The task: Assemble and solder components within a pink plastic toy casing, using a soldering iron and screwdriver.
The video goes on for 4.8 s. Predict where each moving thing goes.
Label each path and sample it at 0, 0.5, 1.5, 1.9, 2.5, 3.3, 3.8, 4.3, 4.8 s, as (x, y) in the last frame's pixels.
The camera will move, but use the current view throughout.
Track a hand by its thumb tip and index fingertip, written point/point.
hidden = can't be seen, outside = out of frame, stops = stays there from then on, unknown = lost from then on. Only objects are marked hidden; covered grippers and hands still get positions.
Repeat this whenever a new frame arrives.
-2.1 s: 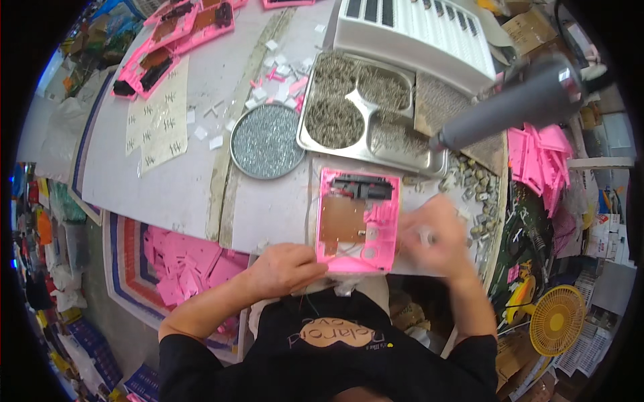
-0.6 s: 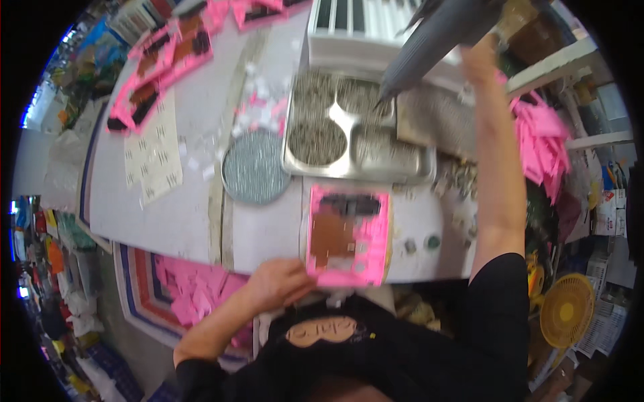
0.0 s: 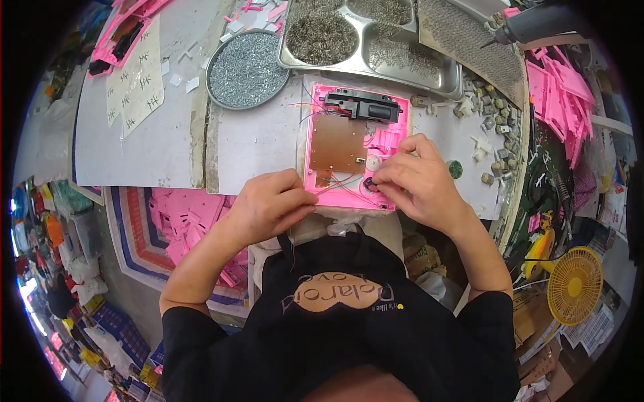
white plastic latch piece: hidden hidden (510, 166) (492, 170) (472, 163) (428, 208) (442, 189) (381, 166) (381, 167)
left hand: (306, 208)/(311, 200) (306, 210)/(311, 201) (405, 66)/(405, 63) (413, 64)/(415, 60) (404, 51)/(401, 45) (384, 177)/(384, 170) (384, 156)/(377, 152) (365, 146)/(362, 140) (363, 173)/(378, 159)
right hand: (384, 188)/(383, 181) (375, 197)/(375, 186) (514, 169)/(513, 166) (483, 170)/(492, 156) (463, 173)/(473, 150) (438, 216)/(428, 192) (442, 203)/(446, 180) (406, 179)/(399, 160) (389, 177)/(389, 162)

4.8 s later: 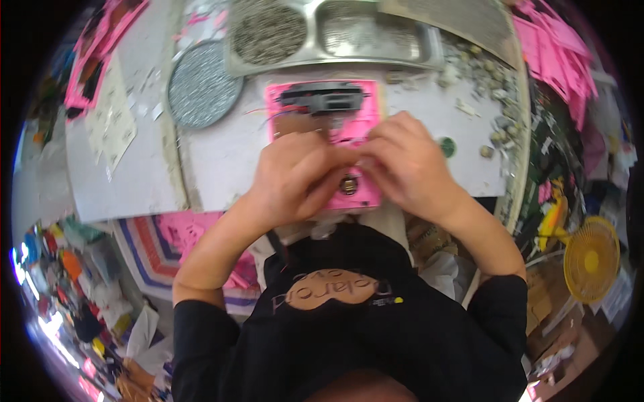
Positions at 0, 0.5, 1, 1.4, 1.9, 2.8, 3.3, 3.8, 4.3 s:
small metal DC motor: hidden (490, 159) (402, 194) (466, 187) (480, 177) (457, 145) (461, 130) (372, 127) (333, 148)
left hand: (339, 169)/(351, 153) (338, 173)/(359, 164) (407, 205)/(388, 196) (440, 55)/(425, 44) (413, 2)/outside (358, 208)/(360, 195) (365, 181)/(367, 168) (301, 168)/(298, 156) (314, 180)/(295, 149)
right hand: (371, 167)/(367, 152) (489, 163)/(492, 146) (418, 215)/(423, 195) (461, 207)/(474, 198) (477, 190)/(484, 152) (460, 143)/(455, 118) (455, 145)/(458, 112) (379, 155)/(367, 102) (338, 174)/(324, 120)

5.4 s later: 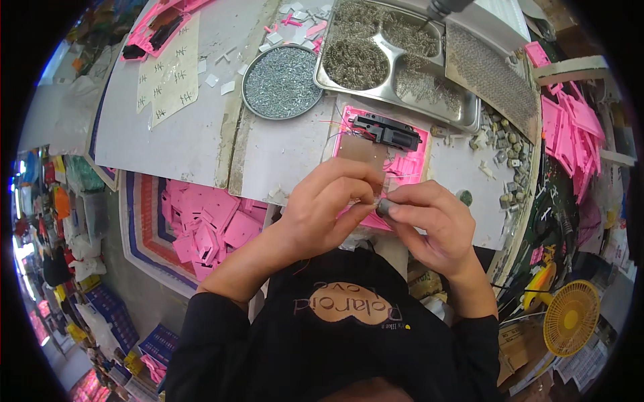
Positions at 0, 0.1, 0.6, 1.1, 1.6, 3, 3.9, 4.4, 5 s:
small metal DC motor: (385, 207) (391, 212) (395, 209) (448, 165) (411, 166) hidden hidden hidden hidden
left hand: (369, 203)/(369, 195) (372, 207)/(374, 200) (380, 211)/(381, 202) (399, 192)/(397, 185) (348, 141)/(349, 118) (348, 165)/(349, 158) (346, 172)/(349, 163) (338, 159)/(340, 145) (397, 162)/(402, 159)
right hand: (391, 220)/(394, 208) (395, 225)/(397, 215) (401, 226)/(402, 211) (446, 176)/(454, 157) (410, 175)/(417, 161) (389, 151)/(386, 144) (362, 131)/(361, 124) (385, 164)/(381, 153) (411, 162)/(416, 154)

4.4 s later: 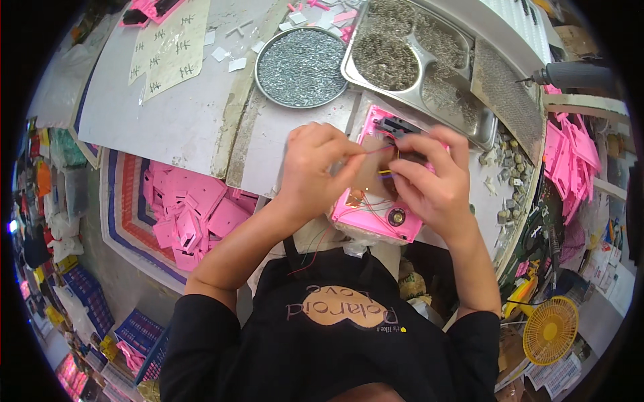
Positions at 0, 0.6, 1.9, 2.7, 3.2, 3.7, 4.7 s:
black-handled soldering iron: hidden hidden (466, 246) (456, 237) (463, 241) (465, 233) (465, 234)
left hand: (354, 160)/(359, 145) (414, 171)/(419, 168) (409, 183)/(413, 180) (408, 184)/(416, 180) (409, 182)/(419, 177) (413, 176)/(428, 173) (411, 176)/(423, 170)
right hand: (403, 172)/(403, 161) (429, 173)/(436, 167) (456, 252)/(476, 243) (444, 239)/(465, 233) (451, 243)/(471, 236) (452, 235)/(474, 227) (453, 235)/(475, 229)

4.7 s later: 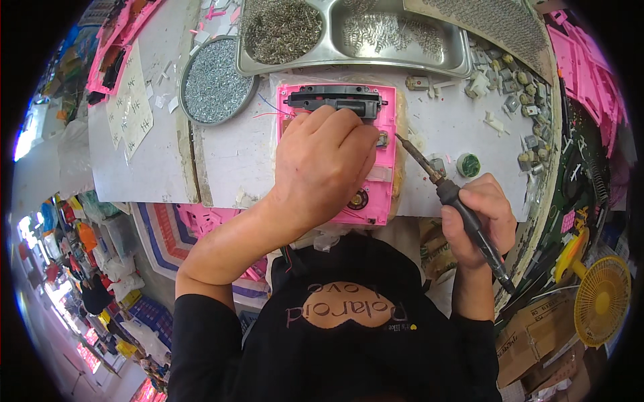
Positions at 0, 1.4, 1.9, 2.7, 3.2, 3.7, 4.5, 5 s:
black-handled soldering iron: (454, 201) (375, 75) (388, 85) (418, 184) (413, 183) (417, 184) (410, 175) (411, 176)
left hand: (365, 143)/(371, 133) (335, 125)/(339, 120) (334, 122)/(332, 129) (331, 130)/(324, 126) (332, 129)/(322, 126) (333, 130)/(324, 126) (338, 128)/(325, 125) (337, 126)/(325, 125)
right hand: (439, 206)/(466, 193) (350, 115)/(352, 44) (350, 117)/(364, 55) (406, 199)/(420, 179) (397, 195)/(410, 173) (405, 194)/(416, 173) (400, 181)/(406, 162) (399, 182)/(407, 162)

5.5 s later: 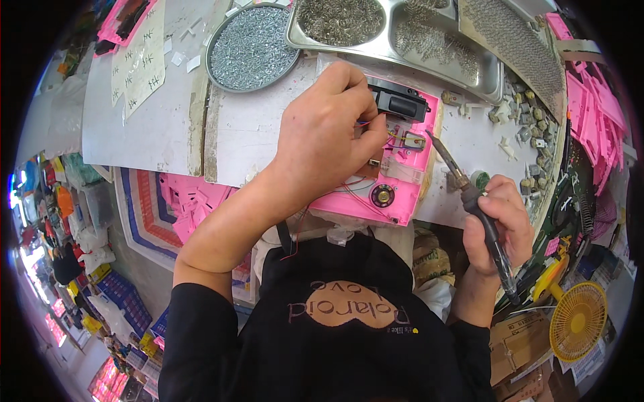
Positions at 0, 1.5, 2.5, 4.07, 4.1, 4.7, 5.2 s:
black-handled soldering iron: (476, 206) (447, 184) (491, 212) (463, 235) (459, 235) (454, 230) (470, 235)
left hand: (376, 120)/(363, 118) (377, 121)/(364, 119) (384, 161)/(383, 142) (379, 180)/(384, 174) stops
right hand: (462, 215)/(483, 200) (431, 185)/(447, 170) (481, 225)/(503, 210) (460, 247)/(464, 228) (455, 245)/(458, 227) (441, 235)/(441, 219) (466, 247)/(470, 226)

